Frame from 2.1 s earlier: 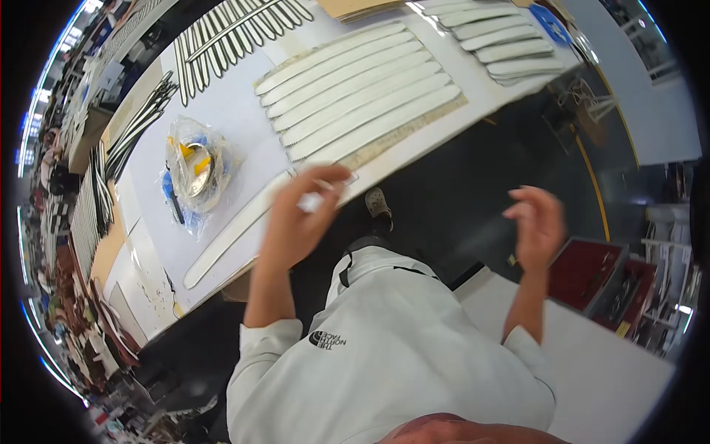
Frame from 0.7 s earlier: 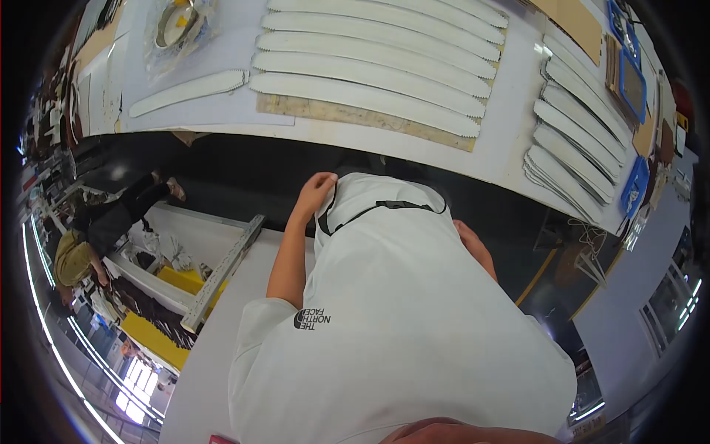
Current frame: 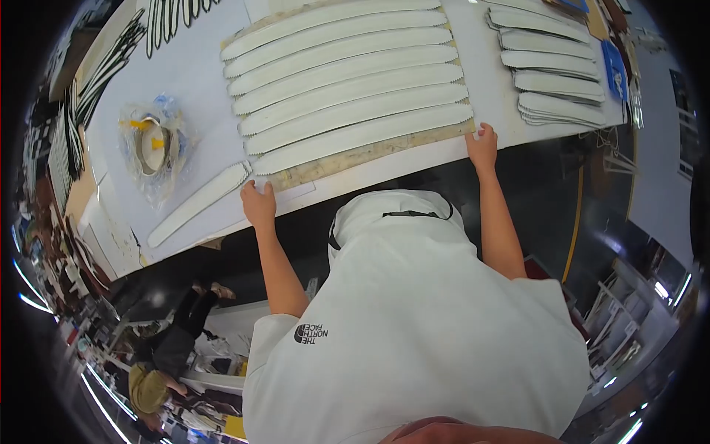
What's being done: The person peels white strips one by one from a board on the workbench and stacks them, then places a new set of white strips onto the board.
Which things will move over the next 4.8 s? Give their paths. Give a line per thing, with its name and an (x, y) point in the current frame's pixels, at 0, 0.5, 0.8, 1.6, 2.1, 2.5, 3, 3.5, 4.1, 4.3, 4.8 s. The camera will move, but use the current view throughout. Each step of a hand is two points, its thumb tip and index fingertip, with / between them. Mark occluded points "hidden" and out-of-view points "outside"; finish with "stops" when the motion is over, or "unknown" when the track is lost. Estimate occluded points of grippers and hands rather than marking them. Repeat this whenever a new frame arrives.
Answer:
white strip with serrated end: (364, 134) (364, 134) (364, 134) (364, 134) (364, 134) (364, 134) (373, 136) (439, 129) (562, 119) (559, 110) (559, 110)
left hand: (267, 182)/(253, 182) (271, 171)/(263, 164) (307, 152)/(302, 143) (309, 161)/(303, 149) (291, 152)/(285, 146) (283, 144)/(273, 145) (282, 143)/(274, 143) (472, 144)/(472, 106) (538, 108)/(527, 106) (519, 107)/(509, 96) (314, 121)/(295, 115)
right hand: (470, 132)/(481, 127) (477, 107)/(482, 102) (451, 100)/(455, 100) (574, 153)/(579, 154) (544, 172)/(546, 171) (472, 101)/(480, 100) (479, 108)/(481, 108) (530, 116)/(528, 110) (614, 126)/(613, 125) (610, 112)/(611, 110) (463, 85)/(469, 68)

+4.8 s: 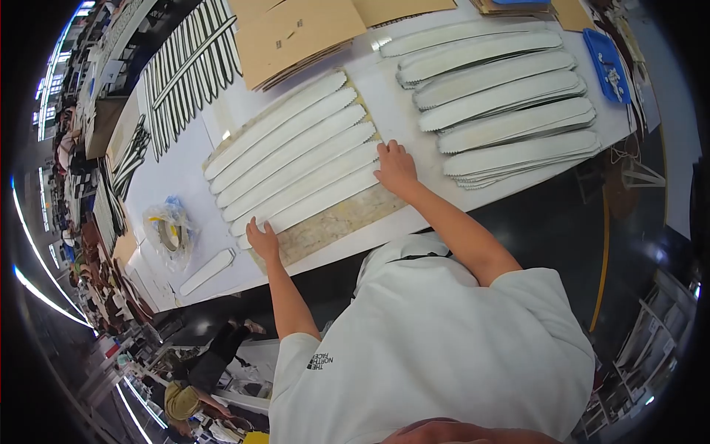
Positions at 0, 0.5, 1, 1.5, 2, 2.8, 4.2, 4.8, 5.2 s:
white strip with serrated end: (316, 203) (315, 206) (314, 208) (331, 215) (501, 190) (523, 152) hidden hidden hidden
white strip with serrated end: (305, 186) (305, 186) (305, 186) (305, 186) (305, 186) (305, 186) (463, 166) (523, 154) (523, 154)
left hand: (265, 222)/(252, 218) (261, 215)/(244, 216) (292, 193)/(257, 191) (367, 207)/(372, 182) (433, 205)/(428, 204) (257, 204)/(243, 201) (398, 215)/(405, 201) (408, 166)/(399, 158) (248, 188)/(235, 183)
right hand: (379, 170)/(383, 150) (385, 181)/(388, 178) (388, 185)/(391, 187) (399, 191)/(401, 187) (596, 159)/(592, 162) (372, 159)/(374, 146) (523, 130)/(521, 130) (555, 118)/(558, 112) (368, 141)/(373, 128)

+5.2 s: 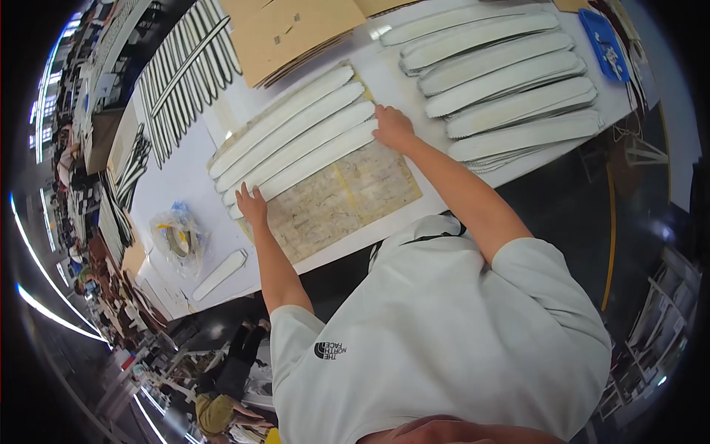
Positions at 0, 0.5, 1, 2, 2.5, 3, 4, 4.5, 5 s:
white strip with serrated end: (307, 165) (317, 171) (341, 159) (355, 156) (329, 151) (453, 138) (520, 105) stops
left hand: (256, 186)/(242, 183) (258, 185)/(239, 187) (345, 160)/(334, 127) (373, 191)/(360, 183) (342, 184)/(325, 156) (441, 192)/(442, 154) (359, 172)/(357, 166) (236, 199)/(226, 188) (232, 181)/(229, 173)
right hand: (375, 131)/(379, 117) (390, 142)/(391, 136) (420, 146)/(416, 135) (372, 180)/(367, 178) (438, 139)/(443, 138) (489, 109)/(482, 85) (450, 142)/(448, 145) (369, 118)/(372, 100) (391, 116)/(393, 109)

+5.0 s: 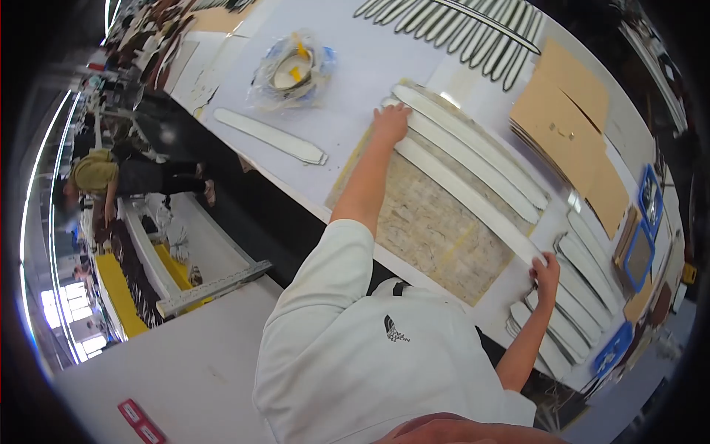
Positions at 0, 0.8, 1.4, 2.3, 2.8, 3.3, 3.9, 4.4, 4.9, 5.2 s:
white strip with serrated end: (468, 196) (530, 333) (571, 311) stops
white strip with serrated end: (466, 159) (466, 159) (466, 159) (466, 159) (468, 179) (501, 209) (541, 295) (572, 298) (580, 293) (580, 293)
white strip with serrated end: (474, 140) (474, 140) (474, 140) (474, 140) (474, 140) (474, 140) (474, 140) (474, 140) (476, 165) (467, 159)
left hand: (404, 119)/(407, 111) (493, 306)/(492, 302) (540, 279)/(538, 267) (427, 116)/(417, 102) (430, 114)/(418, 100) (520, 163)/(522, 139) (500, 275)/(499, 266) (552, 265)/(548, 259) (495, 204)/(501, 193) (506, 209)/(521, 192)
right hand: (536, 260)/(538, 256) (580, 365)/(578, 365) (602, 347)/(601, 348) (528, 216)/(539, 212) (536, 229)/(536, 231) (559, 265)/(564, 263) (608, 333)/(601, 338) (611, 338)/(608, 338) (539, 242)/(547, 231) (525, 225)/(531, 223)

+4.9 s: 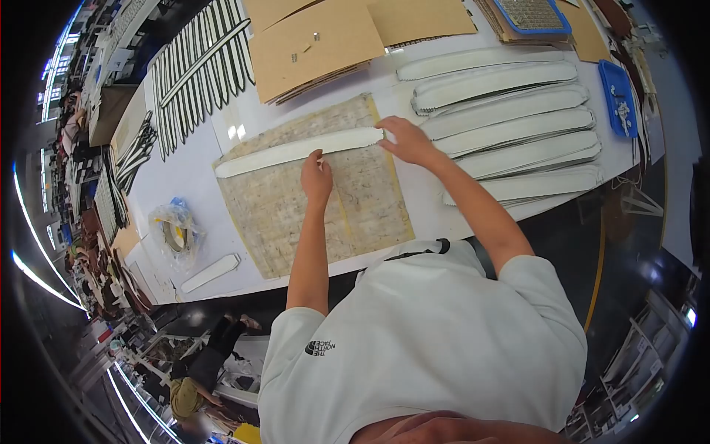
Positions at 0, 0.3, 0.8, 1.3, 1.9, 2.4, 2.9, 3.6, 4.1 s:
white strip with serrated end: (300, 149) (294, 151) (449, 109) (499, 78) (488, 81) (488, 81) hidden hidden hidden
left hand: (324, 163)/(319, 151) (325, 162)/(314, 142) (376, 167)/(375, 145) (413, 100)/(403, 87) (333, 265)/(320, 253) (338, 272)/(326, 260) (324, 349)/(334, 344) (275, 357)/(279, 356) (255, 345)/(260, 346)
right hand: (383, 143)/(379, 126) (365, 143)/(368, 134) (543, 71)/(544, 72) (590, 76)/(596, 79) (377, 225)/(379, 228) (375, 225)/(376, 222) (275, 308)/(279, 306) (226, 314)/(227, 312) (211, 299)/(213, 298)

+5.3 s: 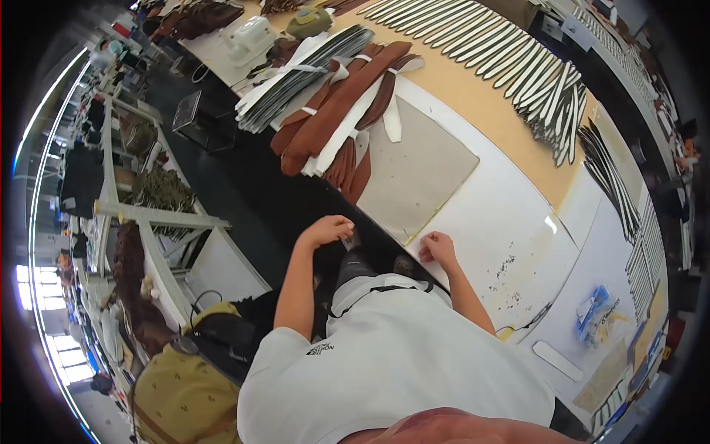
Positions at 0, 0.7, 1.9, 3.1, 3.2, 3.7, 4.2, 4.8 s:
bundle of white strips: (300, 75) (298, 62) (294, 45) (543, 431) outside outside outside (561, 426)
left hand: (352, 226)/(352, 228) (332, 55)/(321, 45) (312, 25)/(301, 19) (503, 370)/(516, 352) (503, 416)/(522, 407) outside outside (542, 407)/(547, 388)
right hand: (425, 240)/(423, 243) (429, 233)/(428, 241) (427, 230)/(426, 237) (527, 395)/(558, 390) (526, 429)/(545, 429) outside unknown

